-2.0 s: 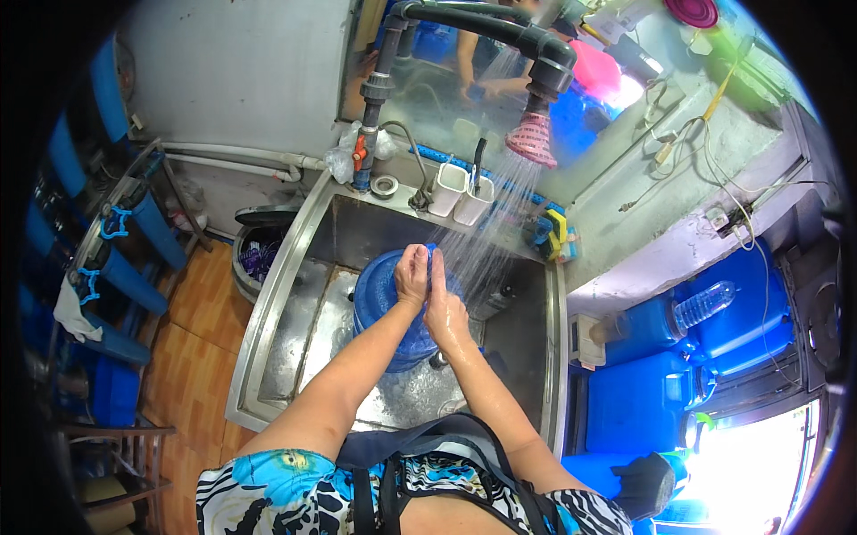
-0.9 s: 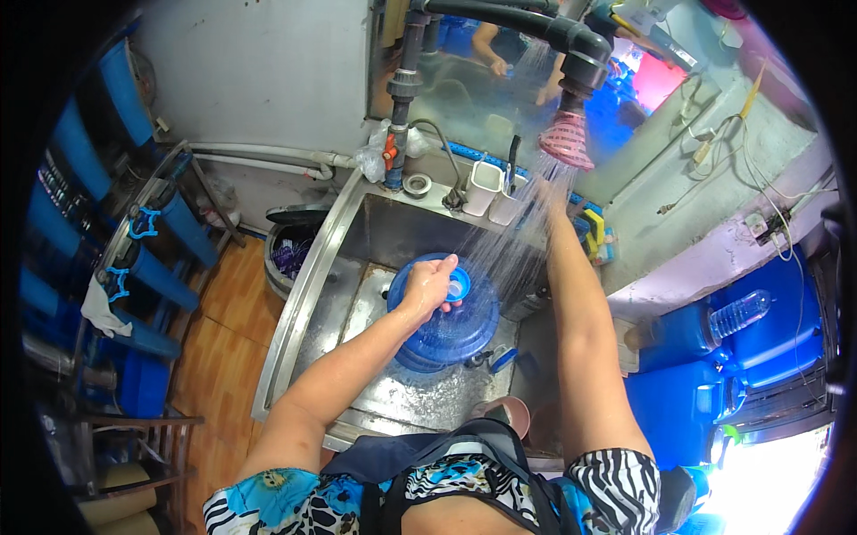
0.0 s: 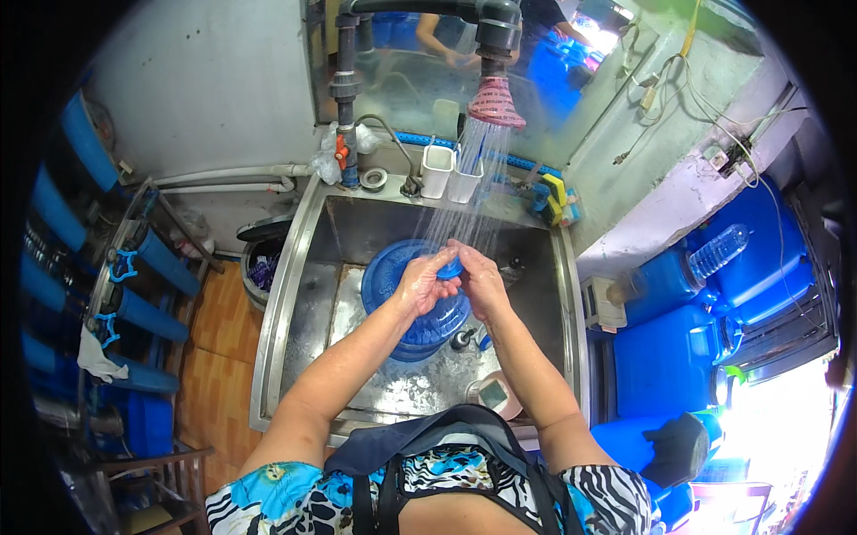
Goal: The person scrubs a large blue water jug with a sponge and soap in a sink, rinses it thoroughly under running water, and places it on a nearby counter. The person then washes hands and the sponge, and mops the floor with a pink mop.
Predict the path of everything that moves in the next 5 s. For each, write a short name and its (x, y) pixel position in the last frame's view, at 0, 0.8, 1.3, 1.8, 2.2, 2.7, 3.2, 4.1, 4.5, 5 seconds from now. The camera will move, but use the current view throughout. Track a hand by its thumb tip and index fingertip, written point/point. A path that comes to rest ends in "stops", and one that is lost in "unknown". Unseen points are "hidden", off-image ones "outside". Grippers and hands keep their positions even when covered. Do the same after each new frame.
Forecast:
large blue water jug: (414, 302) (414, 302) (414, 302) (414, 302) (424, 312) (435, 313) (422, 299) (411, 312) (384, 352) (414, 286)
small blue jug cap: (449, 267) (437, 255) (442, 238) (440, 231) (483, 239) (518, 200) stops
left hand: (449, 249)/(456, 260) (383, 225)/(393, 234) (452, 265)/(438, 244) (442, 268)/(439, 258) (450, 313)/(440, 290) (462, 346)/(433, 286) (455, 304)/(416, 255) (365, 283)/(362, 286) (451, 359)/(454, 346) (420, 326)/(407, 298)
right hand: (464, 248)/(449, 242) (461, 234)/(431, 236) (453, 236)/(447, 209) (459, 212)/(431, 219) (473, 231)/(482, 227) (488, 217)/(517, 207) (434, 260)/(443, 251) (410, 316)/(407, 291) (413, 412)/(386, 395) (418, 275)/(423, 248)

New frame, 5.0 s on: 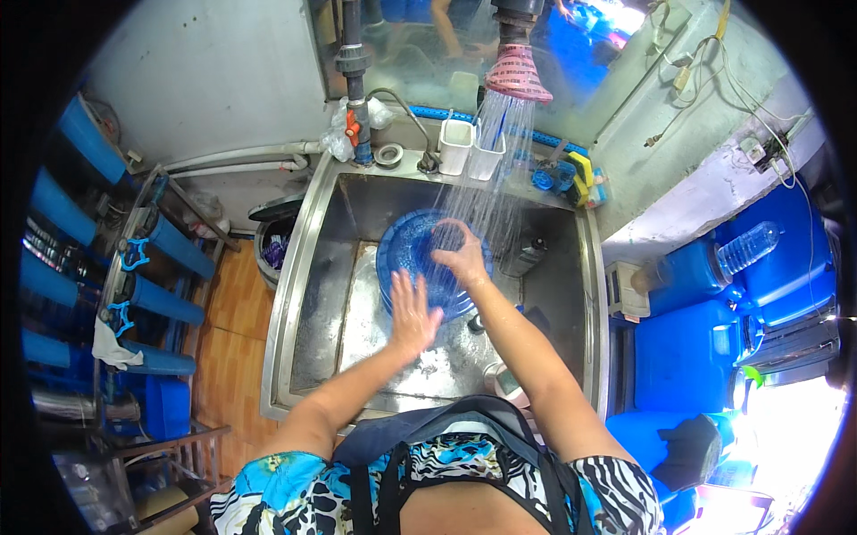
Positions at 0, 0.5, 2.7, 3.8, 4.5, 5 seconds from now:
large blue water jug: (431, 267) (446, 264) (440, 268) (434, 270) (437, 253) (434, 248)
left hand: (436, 309)/(424, 280) (462, 316)/(475, 291) (367, 293)/(390, 294) (361, 292)/(387, 297) (338, 291)/(377, 288) (347, 291)/(381, 286)
right hand: (435, 257)/(441, 228) (442, 251)/(462, 227) (470, 142)/(484, 133) (448, 168)/(458, 144) (486, 159)/(488, 129) (476, 146)/(484, 125)

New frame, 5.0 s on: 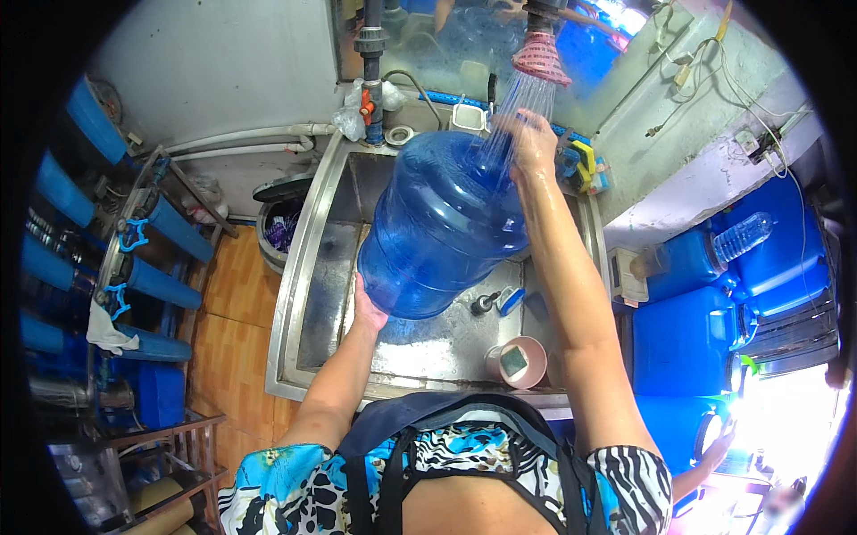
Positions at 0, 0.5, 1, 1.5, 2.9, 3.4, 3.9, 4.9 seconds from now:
large blue water jug: (445, 225) (451, 231) (486, 229) (599, 231) (567, 229) (461, 257) (444, 252) (448, 249)
left hand: (353, 270)/(387, 266) (352, 224)/(355, 225) (538, 194)/(498, 150) (649, 300)/(673, 266) (592, 299)/(621, 243) (392, 221)/(374, 214) (386, 221)/(383, 227) (456, 315)/(457, 285)
right hand: (495, 124)/(501, 106) (579, 177)/(577, 173) (517, 283)/(505, 279) (515, 296)/(500, 293) (518, 280)/(503, 277) (568, 282)/(567, 286) (457, 222)/(471, 202) (456, 254)/(456, 227)

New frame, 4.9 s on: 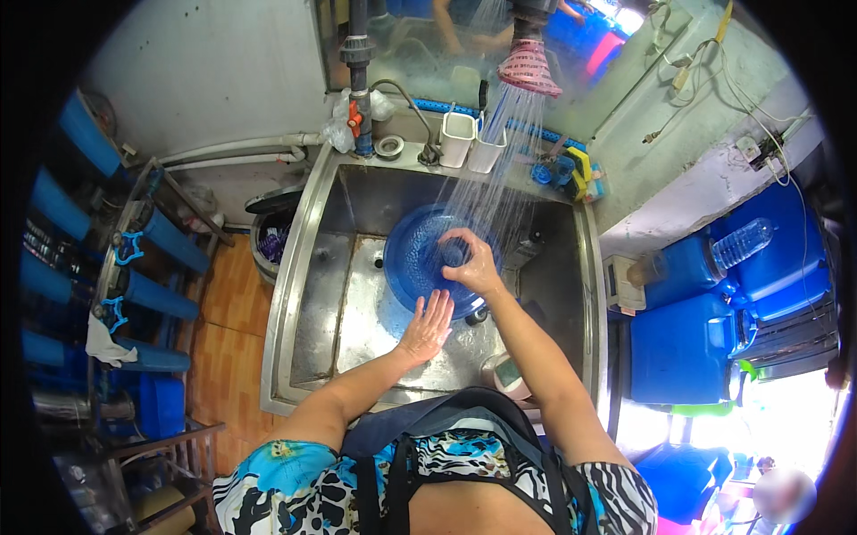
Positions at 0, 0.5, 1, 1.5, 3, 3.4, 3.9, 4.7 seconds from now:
large blue water jug: (439, 263) (440, 263) (438, 277) (441, 250) (443, 236) (457, 252) (495, 274) (493, 268)
left hand: (449, 328)/(450, 299) (454, 314)/(474, 294) (357, 290)/(362, 297) (349, 283)/(382, 286) (415, 276)/(426, 192) (430, 310)/(470, 251) (416, 314)/(474, 303) (416, 201)/(415, 199)
right hand: (447, 270)/(447, 242) (443, 282)/(443, 253) (467, 188)/(478, 147) (476, 153)/(481, 127) (490, 287)/(489, 295) (507, 287)/(506, 295) (542, 124)/(534, 128) (436, 242)/(441, 209)

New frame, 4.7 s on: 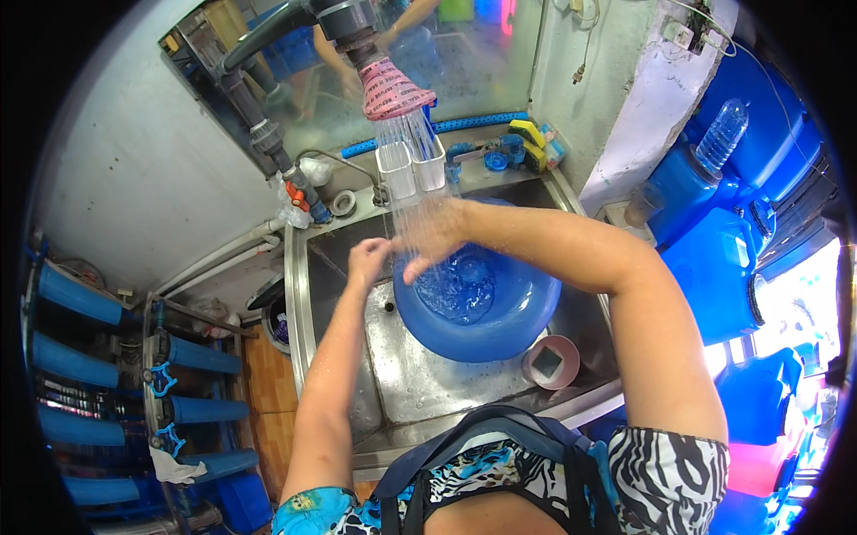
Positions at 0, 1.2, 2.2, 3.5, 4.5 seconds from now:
large blue water jug: (477, 284) (475, 269) (474, 299) (525, 277) (537, 342)
left hand: (388, 244)/(387, 242) (346, 202)/(337, 215) (366, 312)/(402, 301) (433, 297)/(441, 279) (422, 340)/(458, 314)
right hand: (410, 284)/(406, 248) (520, 280)/(561, 229) (575, 277)/(537, 250) (623, 256)/(578, 247) (618, 302)/(575, 292)

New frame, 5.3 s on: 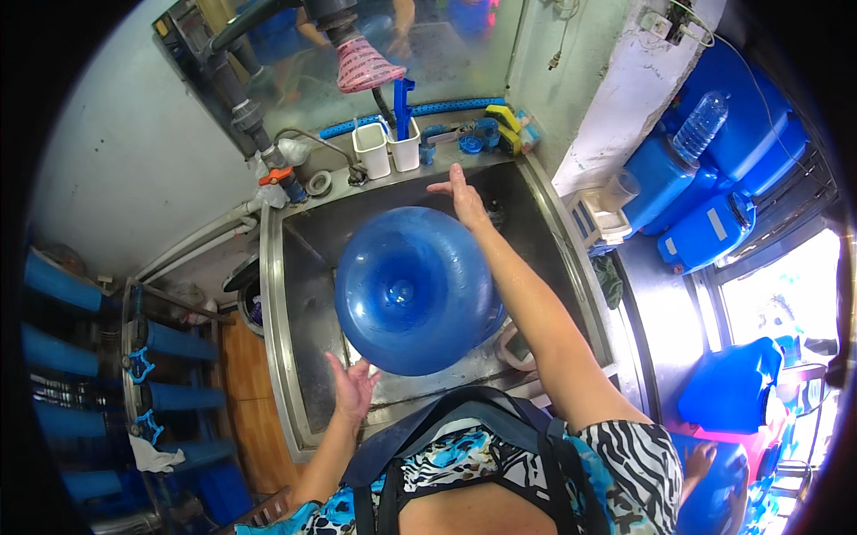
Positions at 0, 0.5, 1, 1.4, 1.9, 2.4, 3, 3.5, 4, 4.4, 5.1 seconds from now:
large blue water jug: (418, 292) (502, 287) (424, 276) (408, 262) (410, 263) (451, 246) (591, 237) (523, 249) (497, 251) (512, 265) (671, 377)
left hand: (325, 354)/(377, 345) (384, 317)/(421, 299) (319, 290)/(357, 286) (332, 282)/(339, 275) (317, 294)/(339, 283) (407, 280)/(418, 274) (475, 237)/(505, 235) (423, 265)/(449, 254) (392, 275)/(418, 270) (392, 269)/(426, 257) (630, 278)/(635, 254)
right hand: (457, 168)/(431, 192) (588, 229)/(543, 222) (509, 211)/(495, 201) (434, 151)/(432, 130) (471, 113)/(486, 114) (538, 245)/(516, 247) (675, 289)/(642, 262) (608, 310)/(581, 287) (574, 302)/(545, 299) (584, 324)/(551, 318) (748, 367)/(739, 329)

